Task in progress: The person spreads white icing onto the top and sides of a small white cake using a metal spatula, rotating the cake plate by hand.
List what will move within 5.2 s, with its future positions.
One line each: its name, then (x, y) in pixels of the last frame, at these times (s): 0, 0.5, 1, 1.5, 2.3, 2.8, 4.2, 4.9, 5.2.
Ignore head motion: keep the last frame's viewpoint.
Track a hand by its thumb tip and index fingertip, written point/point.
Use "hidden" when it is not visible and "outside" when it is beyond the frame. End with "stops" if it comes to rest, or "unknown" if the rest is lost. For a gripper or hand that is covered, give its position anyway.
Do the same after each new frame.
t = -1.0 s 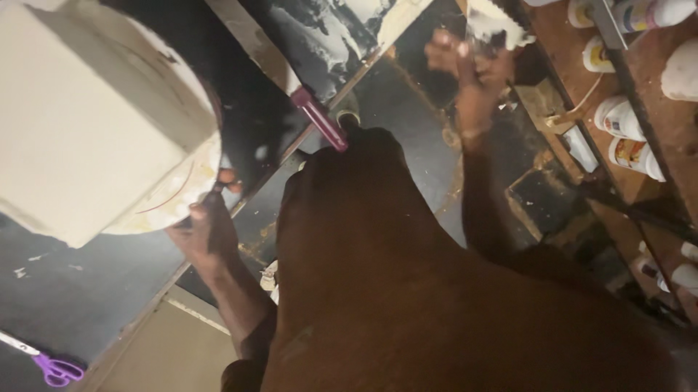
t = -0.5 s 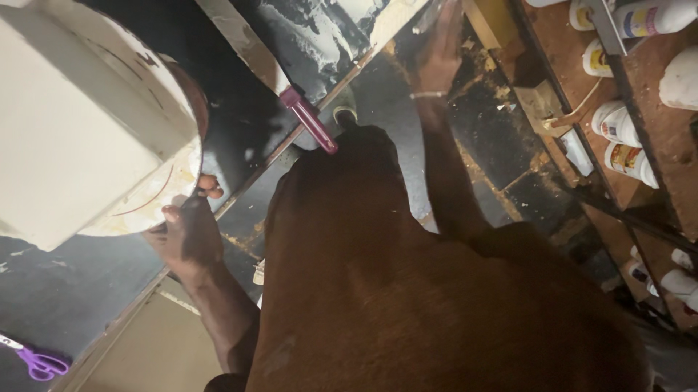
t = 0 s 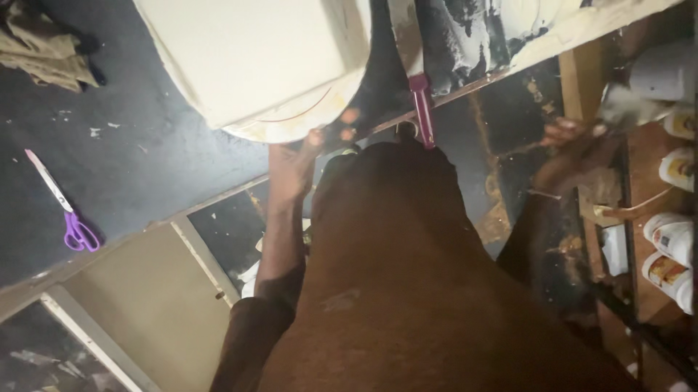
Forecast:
white iced cake on round plate: (260, 57) (248, 45) (246, 50) (248, 56) (246, 48) (257, 34) (314, 49) (301, 89) (299, 89)
icing-covered metal scraper: (627, 107) (441, 8) outside (348, 10) (326, 25) (348, 155) hidden (599, 2) (541, 18)
left hand: (320, 131)/(323, 98) (259, 139)/(280, 126) (269, 141)/(284, 128) (275, 141)/(287, 128) (278, 136)/(286, 122) (274, 138)/(286, 125) (298, 87)/(277, 77) (228, 123)/(253, 94) (223, 126)/(251, 108)
right hand: (587, 115)/(598, 99) (459, 46)/(444, 40) (374, 7)/(372, 16) (355, 32)/(369, 52) (336, 79)/(347, 75) (391, 174)/(382, 177) unknown

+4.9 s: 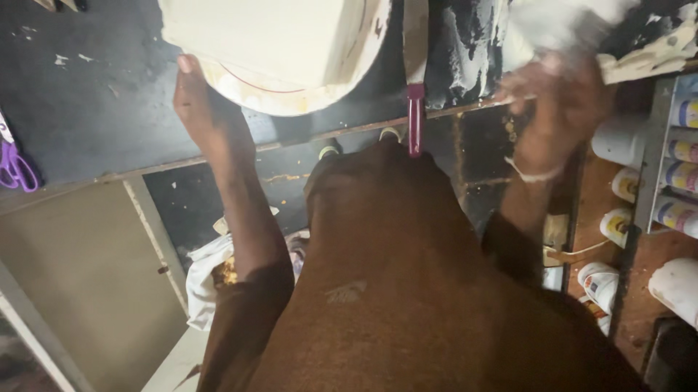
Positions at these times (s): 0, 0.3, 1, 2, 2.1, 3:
white iced cake on round plate: (273, 44) (271, 41) (275, 46) (282, 46) (284, 46) outside
icing-covered metal scraper: (573, 20) (523, 19) (377, 19) (364, 104) (381, 127) hidden
left hand: (179, 60)/(215, 38) (172, 61)/(210, 52) (176, 61)/(218, 77) (196, 61)/(231, 82) (199, 65)/(234, 77) (224, 77)/(234, 71)
right hand: (557, 69)/(568, 43) outside/(422, 1) (380, 30)/(377, 31) (381, 141)/(379, 146) (407, 159)/(397, 164) (531, 93)/(558, 81)

